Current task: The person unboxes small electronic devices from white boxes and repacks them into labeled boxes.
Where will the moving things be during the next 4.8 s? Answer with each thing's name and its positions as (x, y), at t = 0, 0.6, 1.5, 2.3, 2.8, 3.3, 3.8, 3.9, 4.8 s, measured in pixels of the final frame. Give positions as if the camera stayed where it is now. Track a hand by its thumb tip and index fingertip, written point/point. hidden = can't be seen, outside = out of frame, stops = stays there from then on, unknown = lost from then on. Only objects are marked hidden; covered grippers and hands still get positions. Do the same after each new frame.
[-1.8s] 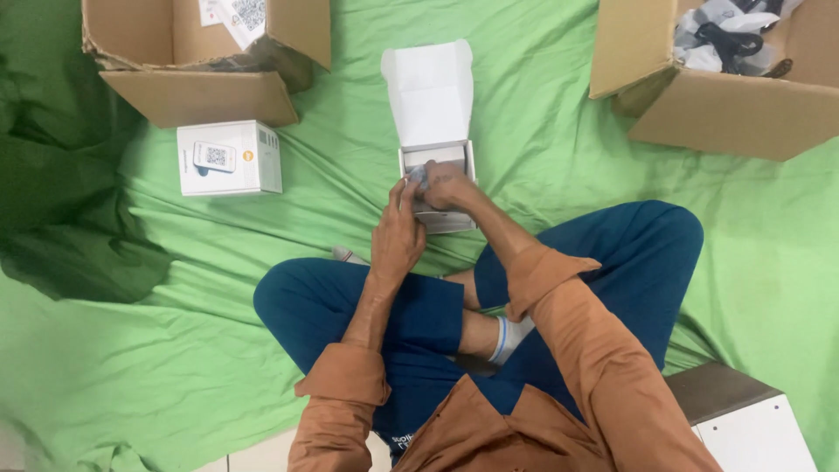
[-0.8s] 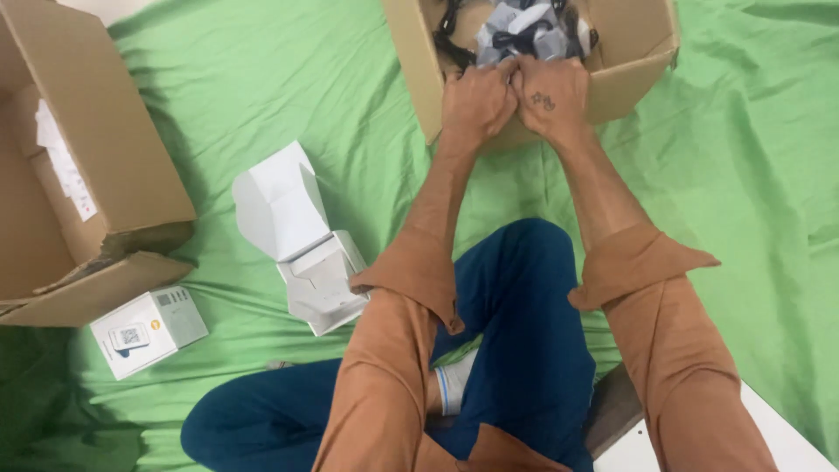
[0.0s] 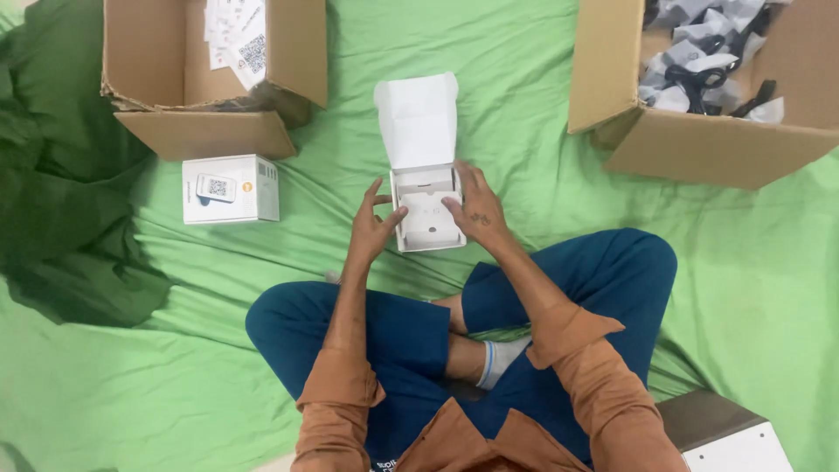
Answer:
white product box with QR picture: (427, 206) (433, 219) (431, 225) (437, 219) (444, 207) (438, 221) (438, 233) (435, 231) (436, 222)
left hand: (402, 212)/(379, 179) (402, 211)/(405, 198) (409, 230)/(390, 199) (409, 199)/(395, 177) (417, 157)/(403, 130) (417, 237)/(404, 185) (389, 234)/(408, 194) (393, 227)/(406, 195) (408, 237)/(398, 186)
right hand: (443, 204)/(454, 164) (443, 201)/(453, 194) (425, 231)/(424, 212) (448, 220)/(449, 173) (478, 145)/(473, 125) (468, 230)/(462, 180) (489, 259)/(457, 193) (476, 264)/(456, 192) (471, 245)/(461, 188)

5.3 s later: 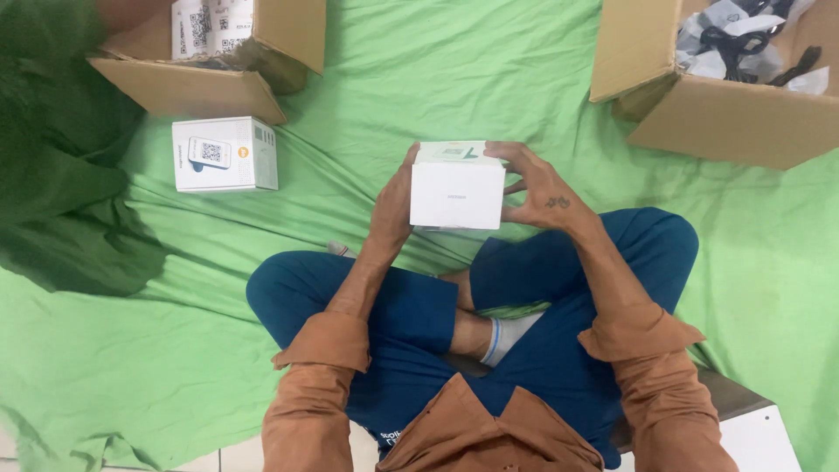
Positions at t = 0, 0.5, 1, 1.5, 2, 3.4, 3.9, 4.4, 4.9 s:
white product box with QR picture: (456, 186) (451, 194) (467, 164) (463, 173) (465, 176) outside (827, 248) stops
white product box with QR picture: (224, 155) (224, 155) (224, 155) (224, 155) (224, 155) (224, 155) (224, 155) (236, 145) (345, 110)
left hand: (423, 191)/(413, 146) (428, 213)/(422, 167) (423, 212)/(418, 163) (427, 172)/(414, 143) (430, 178)/(417, 148) (767, 262)/outside (682, 246)/(710, 204) (224, 167)/(186, 160) (287, 143)/(289, 145)
right hand: (491, 214)/(487, 153) (516, 247)/(478, 181) (506, 220)/(513, 148) (503, 182)/(505, 139) (504, 181)/(506, 142) (812, 274)/outside (761, 252)/(834, 234) (319, 180)/(323, 148) (383, 125)/(401, 100)

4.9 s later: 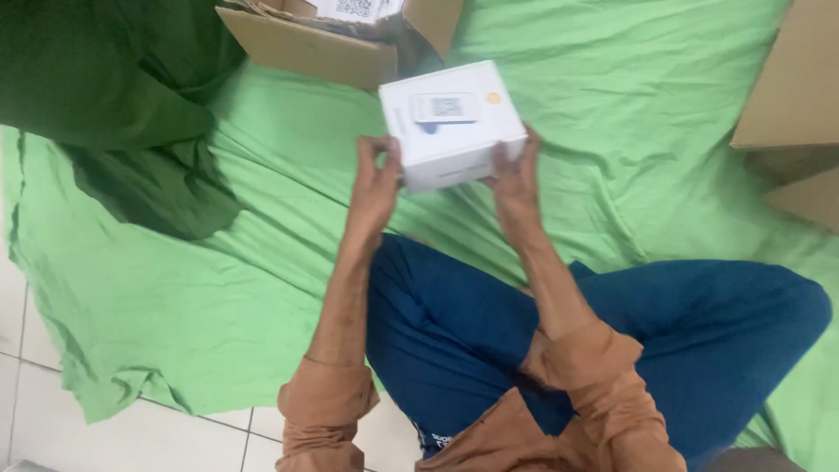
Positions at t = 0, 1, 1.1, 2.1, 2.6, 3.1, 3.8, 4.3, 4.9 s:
white product box with QR picture: (452, 125) (586, 212) (586, 215) (574, 201) (573, 210) (564, 199) (564, 199) (564, 199) (571, 215)
black cable in translucent wrap: hidden hidden (632, 252) (573, 201) (542, 192) (543, 189) outside hidden hidden
left hand: (396, 152)/(393, 152) (639, 239)/(637, 198) (650, 212)/(651, 168) (546, 227)/(565, 205) (549, 231)/(565, 209) (548, 197)/(555, 181) outside outside (556, 232)/(544, 155)
right hand: (498, 153)/(513, 127) (652, 187)/(626, 171) (661, 185)/(641, 169) (581, 192)/(584, 184) (551, 203)/(553, 197) (545, 201)/(547, 194) outside outside (586, 246)/(639, 188)

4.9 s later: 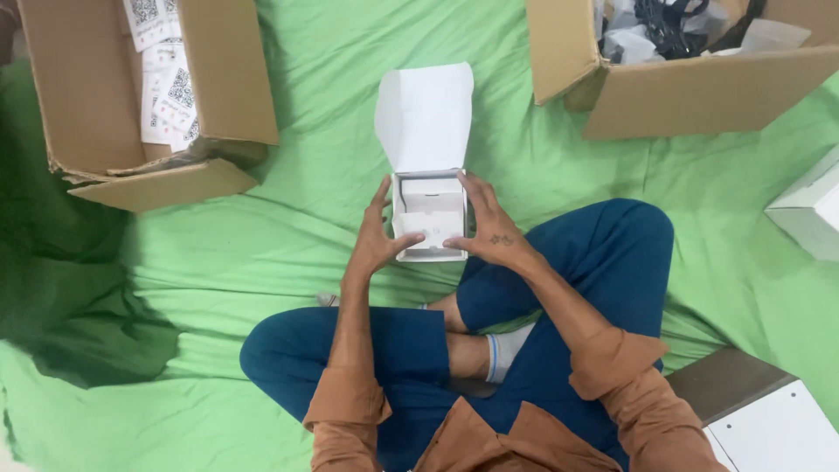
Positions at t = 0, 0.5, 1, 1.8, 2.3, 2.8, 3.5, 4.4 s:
white product box with QR picture: (430, 215) (439, 215) (423, 218) (413, 202) (425, 201) (425, 206) (426, 228) (417, 232)
left hand: (421, 236)/(381, 175) (388, 167)/(404, 165) (388, 232)/(387, 178) (391, 210)/(370, 168) (394, 212)/(374, 170) (391, 234)/(376, 178) (403, 243)/(391, 206) (381, 262)/(373, 207)
right hand: (447, 239)/(463, 171) (472, 140)/(455, 146) (475, 205)/(452, 172) (451, 206)/(436, 148) (461, 199)/(441, 150) (458, 208)/(444, 154) (480, 245)/(445, 191) (462, 252)/(451, 182)

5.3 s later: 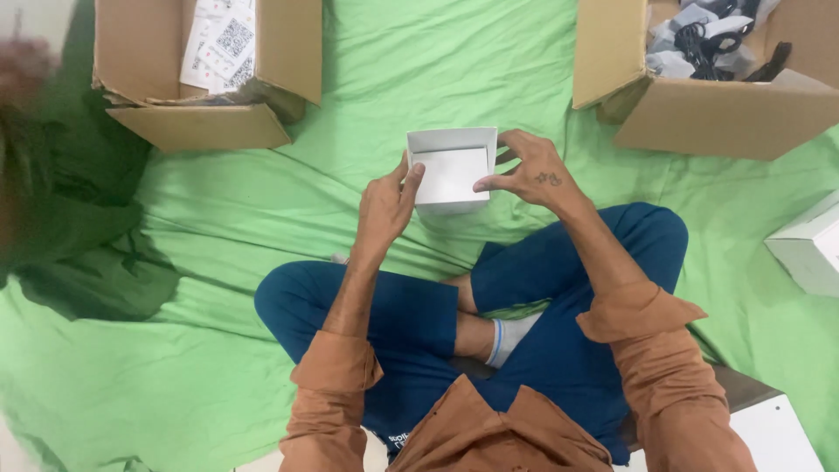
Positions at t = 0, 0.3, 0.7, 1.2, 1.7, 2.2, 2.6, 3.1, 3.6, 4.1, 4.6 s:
white product box with QR picture: (451, 170) (449, 179) (456, 181) (796, 193) outside outside outside hidden hidden hidden hidden
white product box with QR picture: hidden (225, 188) (225, 188) (225, 188) (225, 188) (225, 188) (225, 188) (225, 188) (303, 162) (496, 170) (471, 202)
left hand: (416, 167)/(406, 152) (424, 194)/(402, 144) (431, 196)/(411, 163) (689, 239)/(676, 164) (838, 278)/outside (826, 284)/outside (616, 235)/(624, 199) (204, 203)/(175, 203) (260, 193)/(262, 194) (476, 207)/(468, 198) (476, 268)/(475, 259)
right hand: (475, 192)/(491, 147) (473, 203)/(475, 142) (472, 203)/(481, 153) (725, 258)/(834, 208) outside outside (810, 254)/outside (322, 212)/(333, 177) (321, 168)/(343, 139) (555, 159)/(564, 126) (525, 225)/(505, 182)

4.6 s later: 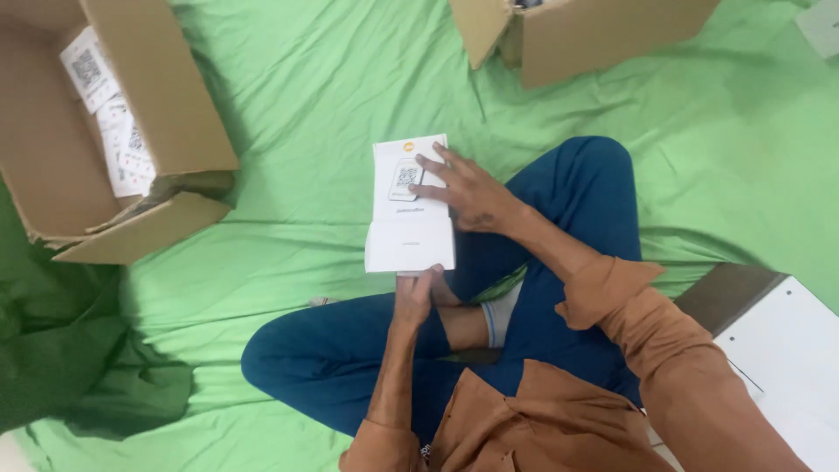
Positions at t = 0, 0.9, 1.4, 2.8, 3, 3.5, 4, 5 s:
white product box with QR picture: (412, 205) (415, 189) (413, 194) (408, 205) (409, 205) (411, 200) (428, 191) (437, 187)
black cable in translucent wrap: hidden hidden hidden (401, 194) (397, 193) (425, 132) (477, 148) outside
left hand: (433, 267)/(432, 258) (452, 225)/(414, 201) (441, 231)/(411, 209) (393, 221)/(384, 209) (394, 221)/(383, 207) (405, 210)/(369, 182) (438, 213)/(417, 141) outside
right hand: (454, 214)/(410, 187) (413, 91)/(418, 76) (417, 198)/(404, 171) (420, 193)/(428, 181) (412, 196)/(424, 179) (427, 165)/(431, 121) (475, 175)/(479, 149) outside

